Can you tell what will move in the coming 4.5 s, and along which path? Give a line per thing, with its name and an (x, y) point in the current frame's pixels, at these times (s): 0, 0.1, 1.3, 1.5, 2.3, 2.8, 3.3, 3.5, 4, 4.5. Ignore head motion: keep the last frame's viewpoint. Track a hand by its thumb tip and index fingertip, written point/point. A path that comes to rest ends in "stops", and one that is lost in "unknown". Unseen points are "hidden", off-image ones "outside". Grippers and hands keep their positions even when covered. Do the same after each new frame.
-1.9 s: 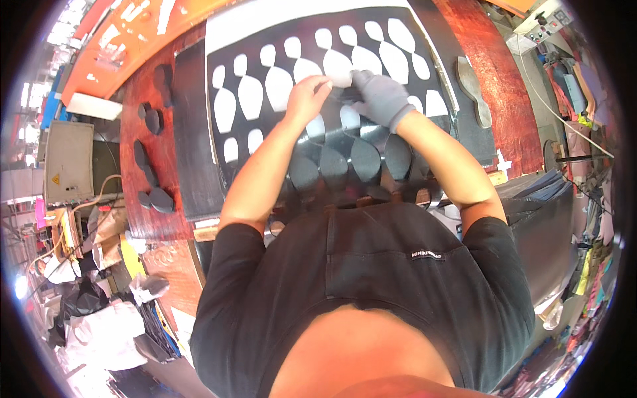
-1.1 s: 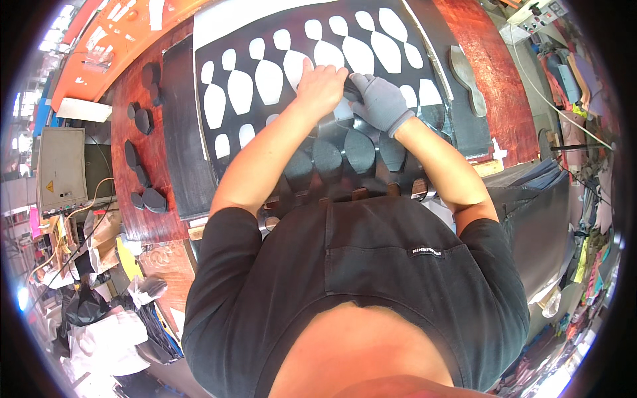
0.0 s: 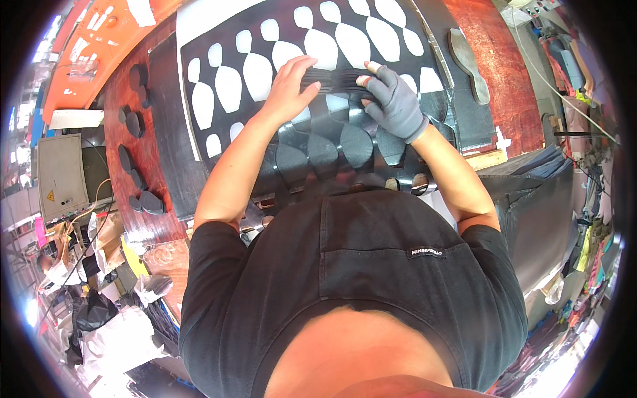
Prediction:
stack of black cut insoles: (338, 80) (339, 78) (348, 85) (348, 86) (342, 81) (336, 78) (335, 79) (338, 78) (338, 88) (330, 98)
left hand: (317, 87)/(315, 62) (318, 89)/(315, 62) (329, 86)/(331, 81) (328, 93)/(329, 86) (319, 93)/(317, 64) (319, 94)/(320, 64) (319, 94)/(321, 65) (319, 94)/(321, 65) (321, 94)/(327, 70) (324, 90)/(332, 73)
right hand: (369, 102)/(362, 80) (368, 101)/(363, 73) (370, 110)/(369, 98) (369, 112)/(367, 98) (365, 98)/(362, 67) (353, 74)/(352, 67) (361, 71)/(360, 67) (365, 72)/(363, 68) (351, 118)/(351, 64) (335, 110)/(340, 68)

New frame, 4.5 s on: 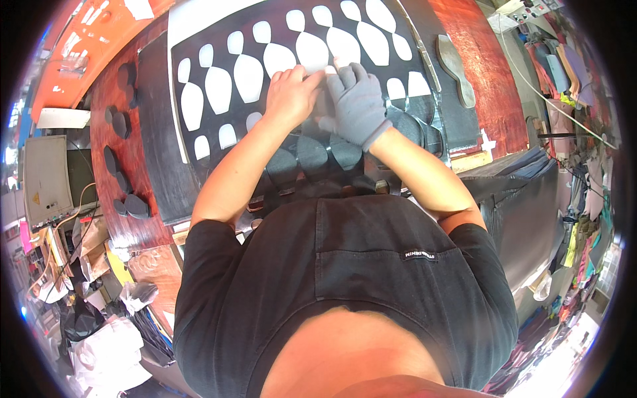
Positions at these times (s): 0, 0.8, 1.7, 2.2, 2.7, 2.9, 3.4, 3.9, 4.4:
stack of black cut insoles: (321, 99) (333, 75) (214, 65) (137, 169) (139, 176) (139, 176) (139, 176) (139, 176) hidden
black sheet with insole-shaped cutouts: (314, 135) (314, 135) (314, 135) (314, 135) (306, 121) (302, 117) (319, 118) (337, 126) (381, 226)
left hand: (313, 92)/(322, 76) (321, 83)/(315, 49) (229, 74)/(207, 71) (146, 162)/(153, 172) (191, 141)/(176, 141) (202, 157)/(196, 160) (207, 166)/(209, 167) (217, 103)/(222, 109) (354, 185)/(344, 185)
right hand: (325, 113)/(331, 71) (350, 81)/(347, 58) (386, 74)/(392, 56) (379, 82)/(382, 69) (412, 65)/(423, 54) (398, 47)/(416, 41) (429, 108)/(430, 103) (462, 161)/(458, 157) (409, 309)/(398, 311)

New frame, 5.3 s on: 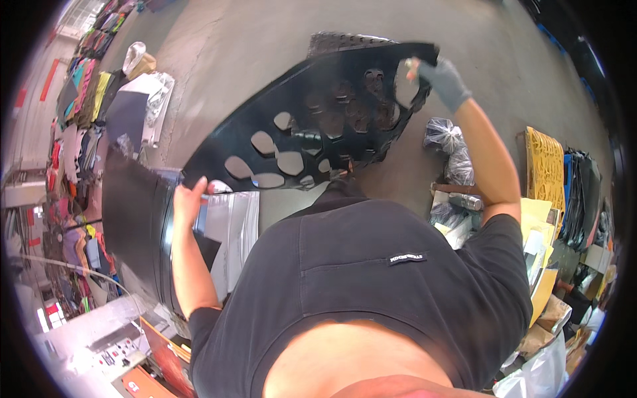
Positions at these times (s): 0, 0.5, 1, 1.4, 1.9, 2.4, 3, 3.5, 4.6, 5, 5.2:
black sheet with insole-shaped cutouts: (323, 119) (347, 17) (344, 93) (349, 97) (349, 97) (349, 97) (349, 108) stops
left hand: (202, 177)/(206, 182) outside (263, 119)/(257, 109) (314, 182)/(310, 182) (319, 170)/(317, 172) (301, 130)/(301, 130) (296, 130)/(292, 130) (297, 124)/(295, 123) (299, 111)/(302, 112) (298, 111)/(301, 112) (296, 116)/(298, 116)

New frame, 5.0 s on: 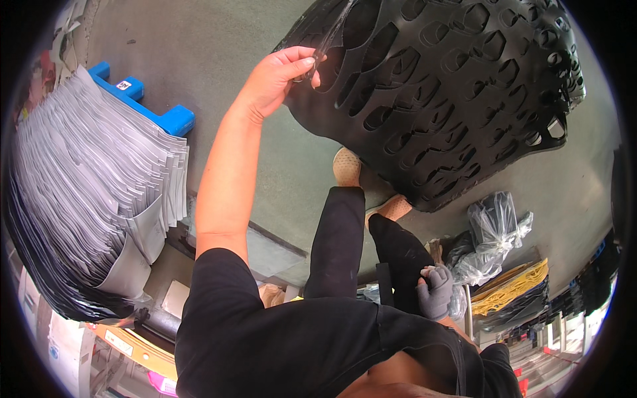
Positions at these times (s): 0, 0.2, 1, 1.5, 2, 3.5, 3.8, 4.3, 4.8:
black sheet with insole-shaped cutouts: (443, 88) (440, 89) (432, 91) (434, 90) (416, 75) (470, 51) (461, 47) (459, 40) (459, 40)
left hand: (312, 59)/(323, 58) (301, 57)/(309, 55) (288, 42)/(288, 44) (285, 42)/(281, 46) (278, 122)/(269, 113) (384, 292)/(367, 268) (399, 295)/(385, 275) (399, 290)/(386, 269) (330, 309)/(323, 287)
right hand: (422, 282)/(425, 275) (423, 282)/(426, 275) (424, 283)/(428, 277) (423, 284)/(428, 277) (405, 290)/(408, 284) (554, 134)/(544, 141) (551, 93)/(540, 93) (546, 137)/(548, 143) (463, 195)/(468, 196)

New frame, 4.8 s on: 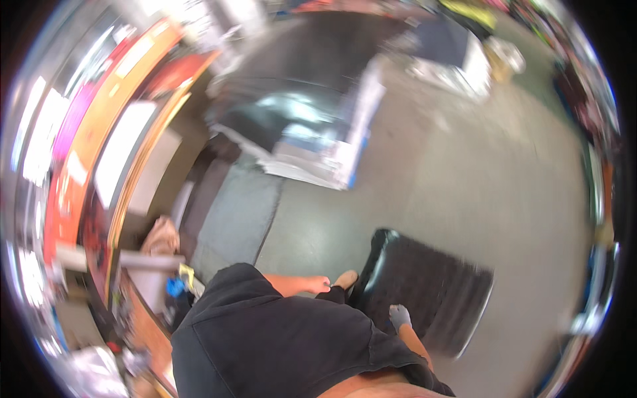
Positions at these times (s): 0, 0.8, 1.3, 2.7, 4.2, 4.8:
stack of black cut insoles: hidden (97, 234) (97, 234) (88, 204) (101, 160) (99, 160)
left hand: (328, 290)/(327, 283) (230, 273)/(233, 273) (112, 245)/(116, 246) (77, 206)/(81, 199) (94, 161)/(98, 154) (94, 162)/(100, 152)
right hand: (392, 309)/(393, 311) (311, 186)/(316, 187) (179, 169)/(183, 171) (109, 177)/(114, 178) (117, 159)/(110, 149) (103, 159)/(102, 148)

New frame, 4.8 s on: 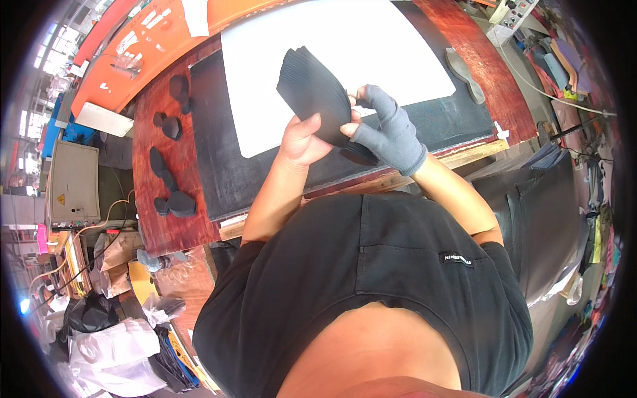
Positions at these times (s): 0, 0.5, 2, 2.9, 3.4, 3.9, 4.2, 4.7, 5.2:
stack of black cut insoles: (323, 107) (328, 114) (331, 123) (322, 115) (323, 114) (329, 106) (346, 94) (374, 118) (368, 123)
left hand: (314, 116)/(343, 95) (314, 129)/(343, 102) (312, 135)/(345, 108) (286, 105)/(322, 79) (290, 100)/(325, 75) (310, 101)/(338, 81) (356, 103)/(354, 84) (346, 112)/(350, 99) (346, 116)/(346, 100)
right hand: (344, 131)/(357, 92) (350, 124)/(353, 111) (359, 118)/(353, 125) (364, 154)/(354, 143) (375, 141)/(360, 140) (377, 138)/(383, 110) (357, 144)/(363, 101) (382, 139)/(366, 108) (379, 140)/(359, 115)

